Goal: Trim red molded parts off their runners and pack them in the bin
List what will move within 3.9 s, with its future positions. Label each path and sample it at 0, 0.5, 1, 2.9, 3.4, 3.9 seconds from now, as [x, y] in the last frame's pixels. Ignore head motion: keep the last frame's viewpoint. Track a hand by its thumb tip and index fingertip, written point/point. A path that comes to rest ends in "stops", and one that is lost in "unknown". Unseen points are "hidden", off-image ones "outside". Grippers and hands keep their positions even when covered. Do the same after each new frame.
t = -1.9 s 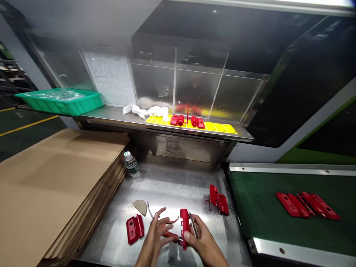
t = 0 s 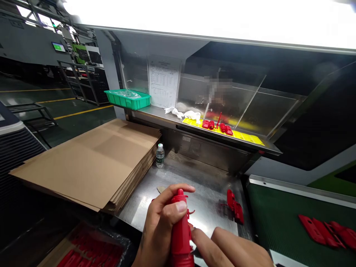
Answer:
red molded plastic part: [181, 231] [185, 226] [168, 205] [161, 199] [163, 202] [169, 190]
beige half-round pad: [161, 190] hidden hidden hidden hidden [194, 210]
left hand: [183, 203]/[192, 191] [189, 201]/[199, 192] [181, 193]/[178, 200] [148, 194]/[161, 193] [155, 190]/[170, 188] [156, 174]/[175, 175]

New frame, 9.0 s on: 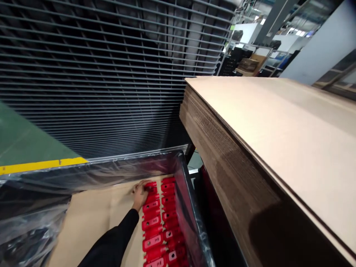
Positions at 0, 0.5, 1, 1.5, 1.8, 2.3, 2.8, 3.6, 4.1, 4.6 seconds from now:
red molded plastic part: [150, 188] [158, 187] hidden hidden hidden hidden hidden hidden hidden hidden

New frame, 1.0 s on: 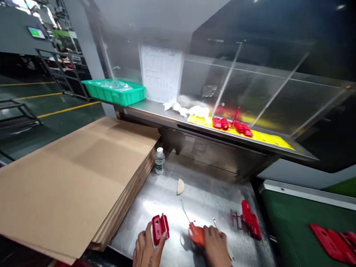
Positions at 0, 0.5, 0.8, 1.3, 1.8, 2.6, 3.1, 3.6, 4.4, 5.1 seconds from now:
red molded plastic part: [160, 228] [163, 228] [159, 252] [163, 226] [166, 228] stops
orange air blow gun: hidden [187, 220] [187, 220] [184, 219] [185, 220] outside outside outside [190, 260] outside
left hand: [161, 237]/[153, 226] [176, 221]/[162, 210] [166, 254]/[160, 232] [170, 225]/[159, 216] [204, 240]/[205, 237] outside outside outside outside outside

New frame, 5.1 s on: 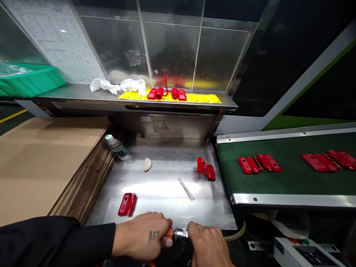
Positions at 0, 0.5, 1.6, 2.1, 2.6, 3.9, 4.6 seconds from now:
orange air blow gun: [167, 234] [134, 214] [140, 220] [138, 207] [148, 198] [158, 191] [156, 197]
left hand: [167, 241]/[164, 242] [164, 241]/[169, 233] [170, 245]/[174, 238] [169, 225]/[173, 222] [179, 217]/[186, 212] [178, 223]/[182, 216] [176, 231]/[182, 221]
right hand: [200, 250]/[190, 238] [186, 240]/[183, 243] [200, 256]/[188, 246] [191, 231]/[185, 221] [195, 220]/[188, 213] [189, 212]/[188, 226] [185, 219]/[183, 239]

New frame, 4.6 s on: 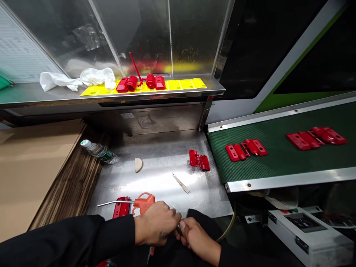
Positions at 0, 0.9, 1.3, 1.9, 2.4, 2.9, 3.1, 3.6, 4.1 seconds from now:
orange air blow gun: [145, 202] [122, 244] [124, 246] [129, 232] [147, 177] [150, 155] [136, 161] [120, 160] [126, 160]
left hand: [169, 234]/[176, 222] outside outside outside [164, 194]/[165, 196] [149, 172]/[138, 159] [126, 158]/[138, 151] [127, 156]/[139, 150] [126, 168]/[151, 168]
right hand: [178, 220]/[178, 240] outside unknown

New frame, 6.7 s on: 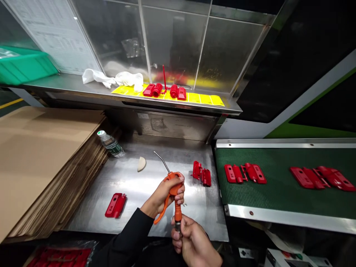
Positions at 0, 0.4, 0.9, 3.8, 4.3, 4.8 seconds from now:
orange air blow gun: [173, 185] [177, 193] [172, 185] [147, 192] [159, 183] [159, 168]
left hand: [184, 177]/[181, 183] [187, 188]/[184, 192] [180, 180]/[178, 181] [169, 181]/[153, 213] [172, 179]/[164, 203] [167, 165]/[164, 180]
right hand: [183, 236]/[174, 223] [179, 234]/[176, 232] [182, 214]/[175, 224] [161, 209]/[150, 213] unknown

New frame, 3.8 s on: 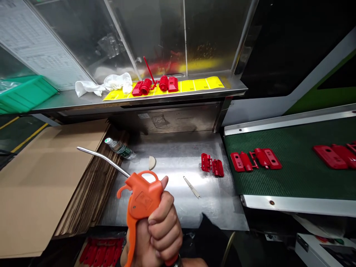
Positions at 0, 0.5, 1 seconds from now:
orange air blow gun: [145, 197] [156, 188] [160, 169]
left hand: [165, 185]/[149, 221] [170, 181]/[162, 208] [168, 164]/[165, 181]

